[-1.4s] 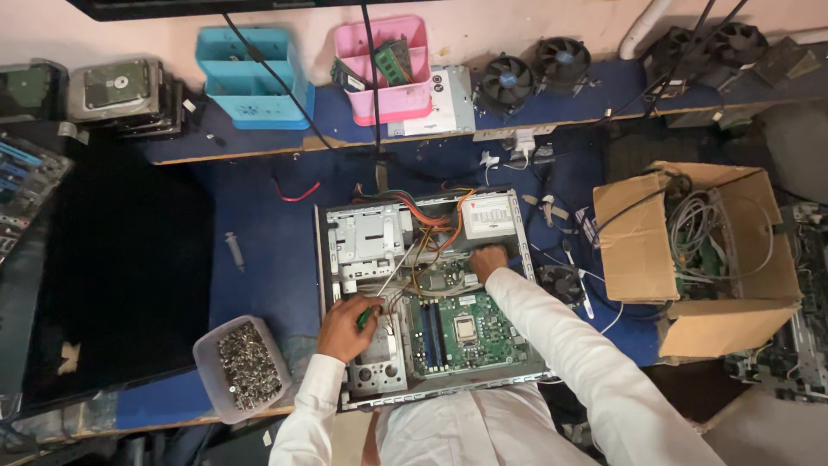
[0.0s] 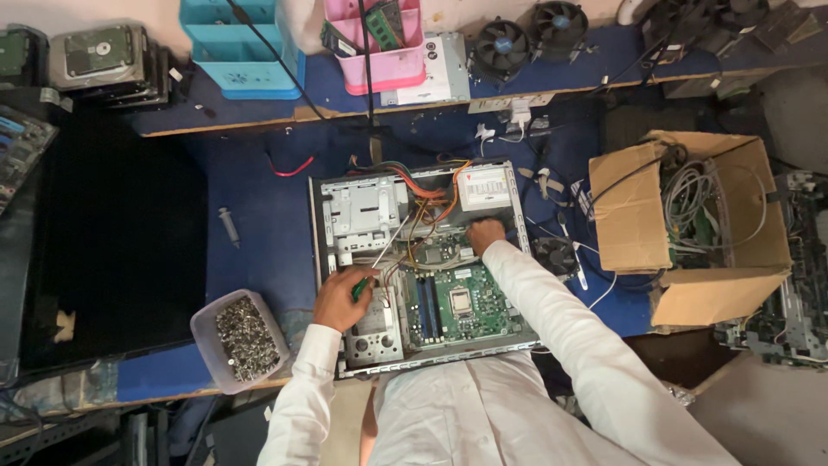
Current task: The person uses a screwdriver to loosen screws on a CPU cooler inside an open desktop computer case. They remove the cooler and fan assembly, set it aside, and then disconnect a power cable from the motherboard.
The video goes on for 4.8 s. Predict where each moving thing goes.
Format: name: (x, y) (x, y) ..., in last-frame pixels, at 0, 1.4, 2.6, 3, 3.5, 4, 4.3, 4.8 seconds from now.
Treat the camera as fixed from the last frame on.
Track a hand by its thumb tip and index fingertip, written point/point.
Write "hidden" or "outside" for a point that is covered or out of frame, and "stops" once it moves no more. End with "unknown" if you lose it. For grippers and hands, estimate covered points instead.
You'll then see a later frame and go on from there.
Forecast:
green-handled screwdriver: (375, 263) (376, 262) (375, 264) (375, 266) (373, 263) (395, 273) (497, 300) (557, 279)
left hand: (369, 286)/(376, 273) (370, 285)/(376, 273) (368, 287)/(375, 274) (368, 291)/(376, 277) (367, 286)/(375, 272) (392, 297)/(398, 283) (495, 344)/(498, 307) (452, 297)/(451, 261)
right hand: (471, 231)/(473, 234) (474, 235)/(475, 235) (470, 232)/(474, 232) (471, 241)/(473, 238) (469, 247)/(472, 240) (501, 301)/(500, 286) (496, 312)/(486, 301) (545, 280)/(547, 280)

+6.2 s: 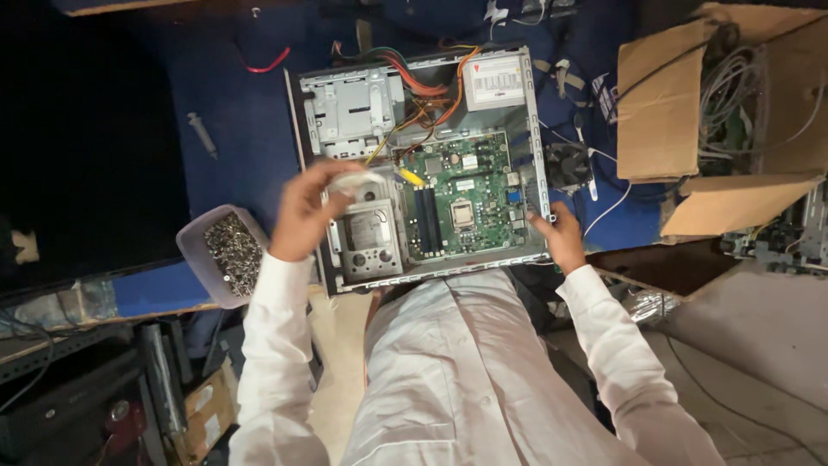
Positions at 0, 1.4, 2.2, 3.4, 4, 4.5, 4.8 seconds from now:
green-handled screwdriver: hidden (552, 167) (627, 166) (623, 180) (610, 178) (561, 196) (436, 208)
bundle of grey cables with connectors: (362, 179) (263, 177) (391, 200) stops
left hand: (342, 194)/(346, 168) (354, 195)/(345, 175) outside/(718, 406) (484, 313)/(549, 222) (562, 453)/(709, 340) (415, 227)/(410, 206) (440, 230)/(441, 207)
right hand: (531, 216)/(540, 214) (535, 176)/(544, 169) (611, 150)/(614, 175) (606, 167)/(609, 189) (591, 169)/(595, 189) (542, 205)/(541, 193) (445, 235)/(437, 205)

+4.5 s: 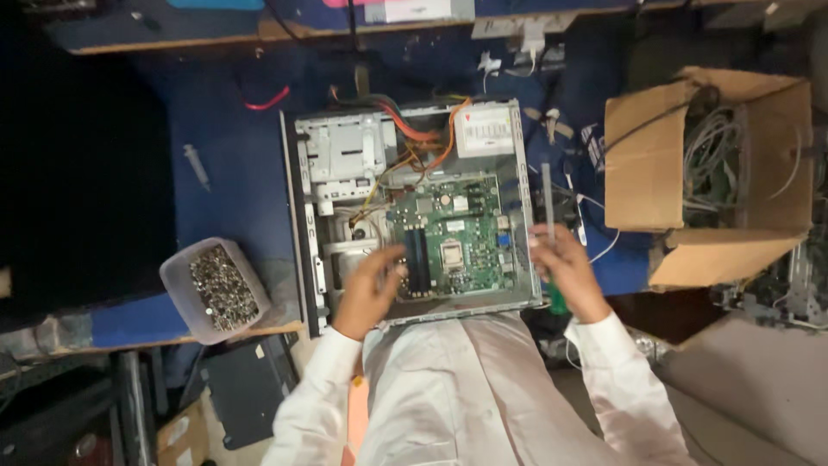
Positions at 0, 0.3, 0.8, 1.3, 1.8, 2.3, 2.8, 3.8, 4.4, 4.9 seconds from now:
green-handled screwdriver: (551, 239) (426, 246) (422, 240) (532, 227) (461, 183) (496, 177) (422, 227) (278, 158) stops
bundle of grey cables with connectors: (379, 239) (379, 239) (379, 239) (379, 239) (379, 239) (364, 274) (365, 281) (365, 288) stops
left hand: (403, 266)/(400, 244) (429, 270)/(431, 246) (426, 240)/(433, 237) (431, 242)/(438, 230) (422, 244)/(418, 223) (402, 305)/(393, 307) (396, 240)/(413, 216) (280, 177)/(271, 160) stops
right hand: (532, 247)/(531, 235) (434, 275)/(427, 244) (453, 297)/(448, 271) (544, 228)/(551, 211) (470, 184)/(482, 163) (509, 165)/(523, 141) (452, 219)/(451, 201) (412, 189)/(408, 181) (411, 183)/(409, 173) (416, 170)/(419, 158)

